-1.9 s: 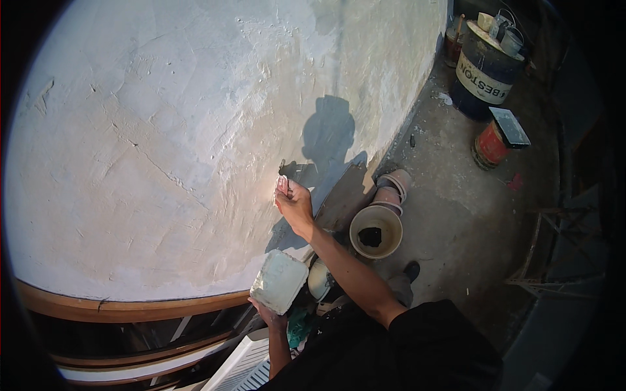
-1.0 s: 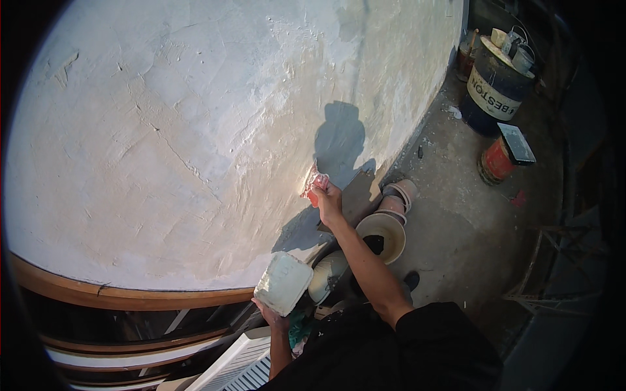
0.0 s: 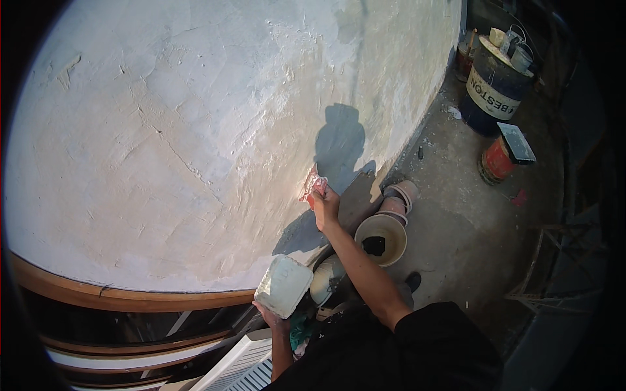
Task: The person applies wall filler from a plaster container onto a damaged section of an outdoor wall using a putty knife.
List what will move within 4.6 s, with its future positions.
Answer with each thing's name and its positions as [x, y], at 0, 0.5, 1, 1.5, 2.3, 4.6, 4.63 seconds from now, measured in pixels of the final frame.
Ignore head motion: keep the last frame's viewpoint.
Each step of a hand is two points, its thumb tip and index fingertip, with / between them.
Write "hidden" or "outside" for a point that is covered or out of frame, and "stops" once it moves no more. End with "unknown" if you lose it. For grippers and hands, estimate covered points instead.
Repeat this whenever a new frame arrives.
red putty knife: [312, 186] [284, 185] [326, 193] [299, 181] [312, 189] [426, 243] [429, 243]
white plastic plaster container: [284, 286] [282, 288] [282, 287] [281, 287] [283, 285] [404, 248] [404, 248]
left hand: [253, 303]/[266, 286] [251, 303]/[264, 288] [251, 303]/[266, 287] [250, 302]/[265, 286] [252, 302]/[266, 286] [372, 250]/[388, 245] [371, 250]/[387, 245]
right hand: [312, 190]/[312, 185] [279, 192]/[276, 188] [324, 199]/[322, 196] [291, 185]/[290, 188] [310, 195]/[309, 194] [433, 244]/[430, 239] [436, 240]/[434, 234]

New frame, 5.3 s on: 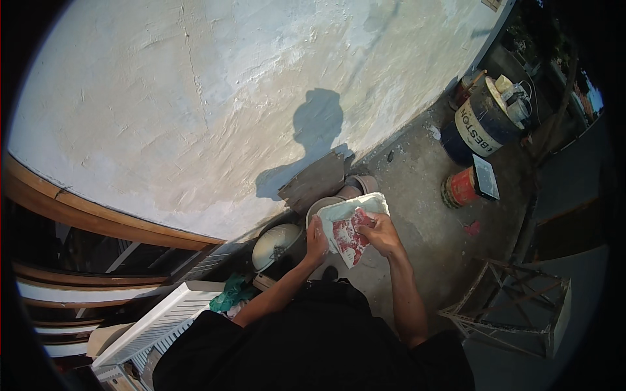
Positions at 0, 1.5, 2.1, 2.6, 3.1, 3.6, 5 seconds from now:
red putty knife: [351, 235] [313, 223] [283, 190] [244, 202] [267, 189] [233, 189] [282, 185]
white plastic plaster container: [348, 214] [288, 213] [221, 243] [208, 250] [209, 247] stops
left hand: [315, 216]/[331, 217] [253, 217]/[271, 211] [188, 258]/[201, 243] [176, 263]/[189, 250] [176, 260]/[190, 245] [171, 260]/[185, 245] [173, 253]/[188, 241]
right hand: [358, 229]/[354, 223] [322, 222]/[319, 212] [286, 194]/[286, 193] [244, 206]/[245, 211] [267, 190]/[267, 187] [230, 191]/[229, 192] [282, 192]/[283, 190]

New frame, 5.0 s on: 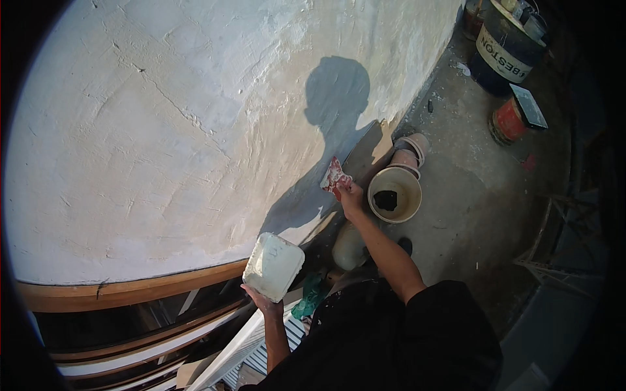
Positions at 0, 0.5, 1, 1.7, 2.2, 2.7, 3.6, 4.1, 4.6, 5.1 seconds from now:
red putty knife: [335, 177] [322, 181] [290, 197] [306, 189] [267, 197] [306, 211] [412, 220] [409, 231] [398, 224] [398, 225]
white plastic plaster container: [273, 267] [273, 267] [273, 268] [272, 270] [272, 271] [298, 256] [376, 216] [388, 209] [389, 204] [392, 203]
left hand: [241, 286]/[254, 268] [241, 287]/[255, 269] [242, 289]/[254, 269] [242, 291]/[253, 271] [242, 294]/[253, 274] [263, 275]/[278, 258] [340, 229]/[355, 220] [354, 222]/[371, 212] [357, 223]/[374, 213] [359, 221]/[378, 212]
right hand: [338, 185]/[338, 182] [323, 187]/[322, 185] [285, 201]/[291, 208] [307, 195]/[305, 193] [263, 198]/[267, 207] [321, 208]/[316, 205] [412, 201]/[418, 198] [411, 217]/[413, 217] [403, 210]/[397, 206] [404, 214]/[398, 206]

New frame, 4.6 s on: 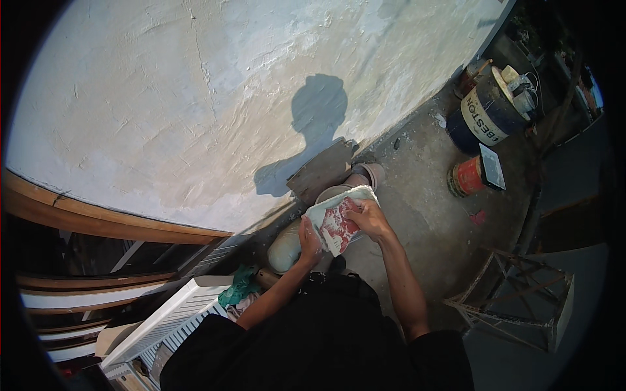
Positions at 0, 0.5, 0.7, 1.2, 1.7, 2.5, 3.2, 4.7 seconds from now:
red putty knife: [338, 226] [338, 226] [337, 226] [339, 226] [333, 223] [317, 175] [276, 148] [322, 138]
white plastic plaster container: [335, 207] [337, 207] [336, 205] [324, 210] [309, 207] [284, 201] [246, 213] [248, 221]
left hand: [302, 216]/[319, 212] [304, 215]/[322, 212] [300, 215]/[317, 211] [293, 215]/[310, 212] [274, 213]/[290, 207] [249, 204]/[266, 198] [212, 223]/[227, 212] [214, 234]/[229, 220]
right hand: [345, 214]/[341, 210] [346, 217]/[342, 209] [345, 217]/[341, 210] [350, 218]/[345, 210] [343, 217]/[338, 206] [324, 171]/[322, 167] [280, 156]/[287, 153] [324, 141]/[325, 134]

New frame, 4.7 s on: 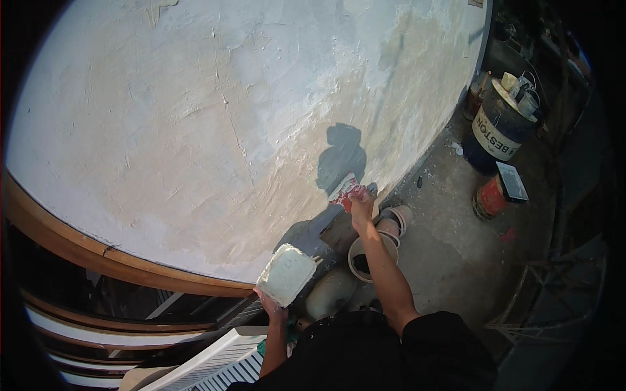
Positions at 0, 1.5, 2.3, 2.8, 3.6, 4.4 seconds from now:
red putty knife: [347, 193] [316, 174] [330, 189] [318, 190] [300, 169] [283, 172]
right hand: [350, 195]/[350, 188] [308, 177]/[308, 181] [329, 190]/[328, 193] [318, 193]/[317, 188] [303, 178]/[301, 170] [291, 185]/[284, 168]

